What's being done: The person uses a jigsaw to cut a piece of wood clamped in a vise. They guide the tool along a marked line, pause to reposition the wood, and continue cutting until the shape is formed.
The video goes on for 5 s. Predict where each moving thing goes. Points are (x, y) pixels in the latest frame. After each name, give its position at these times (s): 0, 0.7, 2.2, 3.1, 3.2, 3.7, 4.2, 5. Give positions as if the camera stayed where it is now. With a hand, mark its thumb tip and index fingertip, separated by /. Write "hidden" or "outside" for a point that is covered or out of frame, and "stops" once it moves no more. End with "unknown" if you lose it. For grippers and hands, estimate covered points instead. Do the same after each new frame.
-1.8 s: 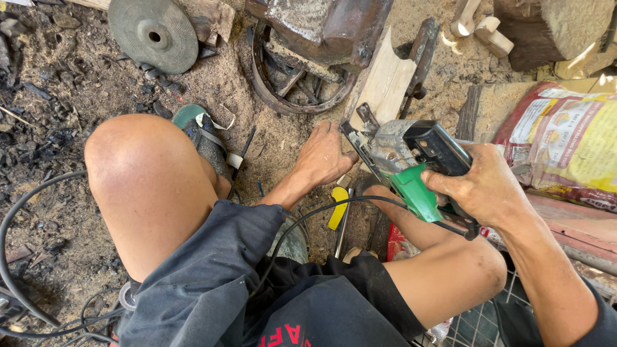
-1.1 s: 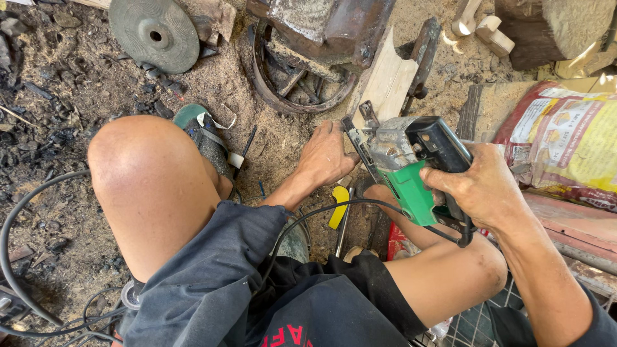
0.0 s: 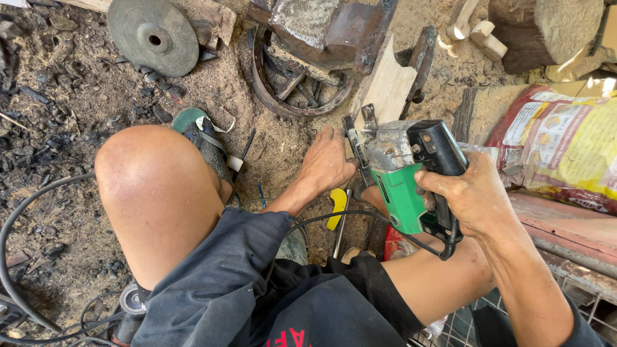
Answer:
green and black corded jigsaw: (408, 173) (401, 170) (400, 164) (417, 161) (421, 164) (406, 179) (408, 170) (413, 162)
left hand: (354, 163)/(336, 129) (347, 162)/(335, 132) (340, 157)/(339, 132) (464, 193)/(421, 133) (478, 193)/(425, 117) (449, 137)/(403, 137) (425, 156)/(406, 131) (424, 157)/(407, 121)
right hand: (417, 176)/(421, 174) (412, 169)/(417, 168) (413, 159)/(412, 159) (409, 144)/(401, 152) (409, 145)/(395, 152) (415, 151)/(387, 151) (545, 110)/(508, 110) (570, 114)/(542, 108)

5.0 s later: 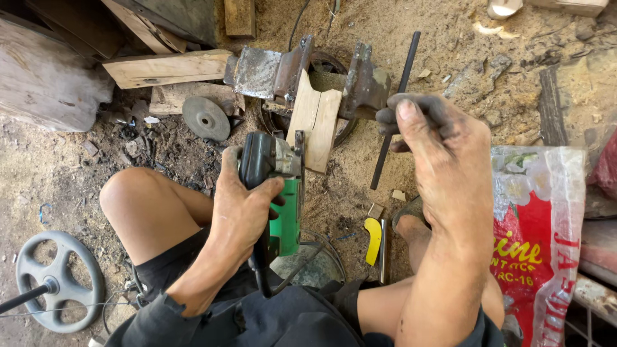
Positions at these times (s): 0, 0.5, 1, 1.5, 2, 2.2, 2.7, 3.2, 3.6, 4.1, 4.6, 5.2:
green and black corded jigsaw: (273, 188) (270, 187) (273, 189) (262, 201) (281, 220) (291, 222) (299, 237) (271, 242) (275, 213) (260, 225) (284, 212) (287, 205)
left hand: (281, 182)/(260, 152) (279, 187)/(258, 163) (285, 180)/(263, 163) (272, 190)/(247, 174) (286, 199)/(255, 187) (290, 202)/(259, 190) (301, 210)/(265, 200) (266, 210)/(252, 194) (264, 165)/(230, 164) (250, 194)/(238, 183) (252, 192)/(276, 188) (254, 140)/(260, 134)
right hand: (404, 104)/(391, 104) (419, 102)/(410, 99) (410, 112)/(401, 111) (407, 122)/(399, 119) (405, 122)/(397, 120) (407, 120)/(399, 115) (300, 177)/(296, 166) (313, 171)/(313, 158) (322, 161)/(340, 149) (323, 179)/(342, 169) (276, 221)/(289, 202) (289, 212)/(299, 208)

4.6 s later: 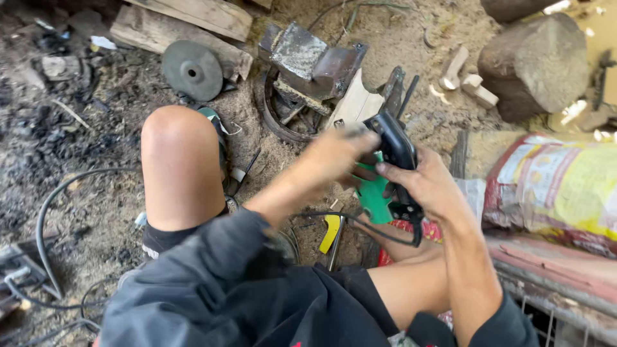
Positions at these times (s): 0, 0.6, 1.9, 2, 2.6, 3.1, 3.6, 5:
green and black corded jigsaw: (388, 166) (365, 164) (354, 160) (356, 158) (369, 140) (368, 142) (371, 144) (370, 147)
left hand: (372, 141)/(374, 146) (321, 102)/(315, 100) (365, 163)/(370, 141) (360, 166)/(368, 143) (380, 148)/(381, 127) (376, 151)/(378, 129) (380, 155)/(378, 131) (381, 156)/(379, 133)
right hand: (381, 172)/(383, 160) (372, 170)/(378, 169) (465, 162)/(456, 157) (463, 162)/(455, 156) (468, 157)/(460, 152) (461, 159)/(457, 153) (456, 160)/(452, 155) (447, 163)/(444, 157)

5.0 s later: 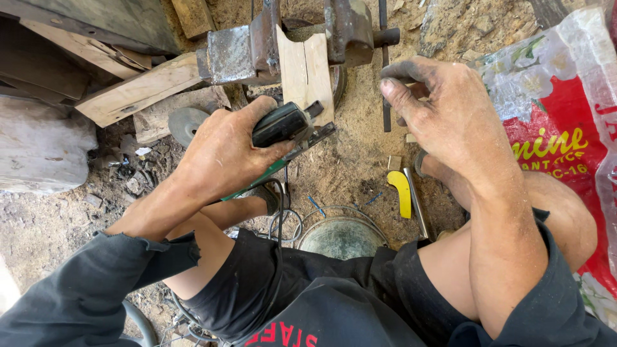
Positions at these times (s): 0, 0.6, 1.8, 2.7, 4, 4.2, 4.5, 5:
right hand: (390, 91)/(392, 81) (386, 92)/(389, 78) (376, 97)/(379, 83) (374, 95)/(377, 82) (369, 98)/(374, 84) (367, 98)/(372, 87) (365, 99)/(370, 88) (364, 99)/(367, 88)

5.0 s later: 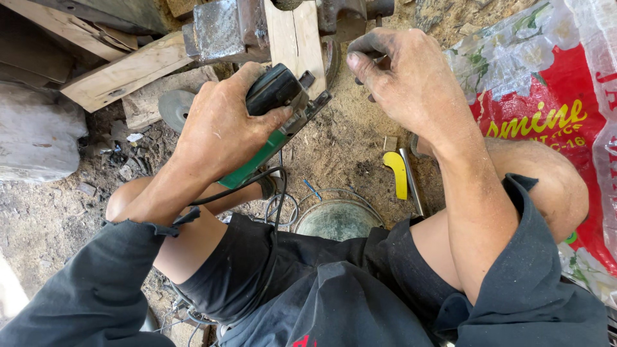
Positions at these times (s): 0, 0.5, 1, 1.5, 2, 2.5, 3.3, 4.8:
green and black corded jigsaw: (267, 118) (268, 117) (270, 118) (276, 120) (279, 120) (277, 120) (260, 115) (287, 115)
left hand: (284, 113)/(272, 77) (288, 117)/(274, 85) (292, 118)/(278, 79) (294, 122)/(279, 90) (299, 119)/(282, 88) (296, 118)/(280, 86) (282, 115)/(264, 84) (305, 53)/(314, 68)
right hand: (354, 60)/(357, 50) (354, 61)/(357, 52) (352, 64)/(356, 53) (355, 65)/(356, 56) (350, 62)/(353, 56) (348, 66)/(350, 58) (297, 128)/(306, 127) (276, 129)/(289, 132)

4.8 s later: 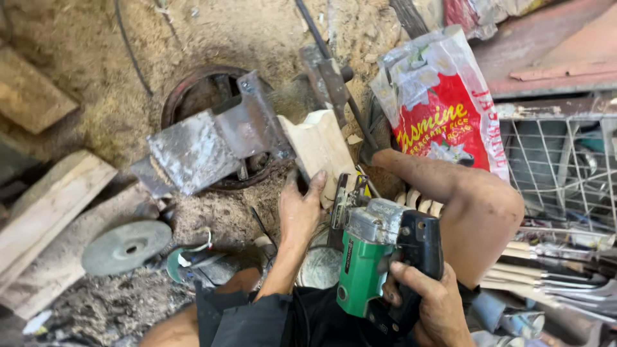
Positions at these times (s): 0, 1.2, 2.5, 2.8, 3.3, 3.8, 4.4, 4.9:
left hand: (322, 173)/(305, 168) (323, 178)/(297, 176) (317, 185)/(280, 185) (317, 187)/(282, 185) (315, 188)/(284, 186) (315, 187)/(282, 185) (308, 177)/(280, 184) (311, 177)/(284, 181)

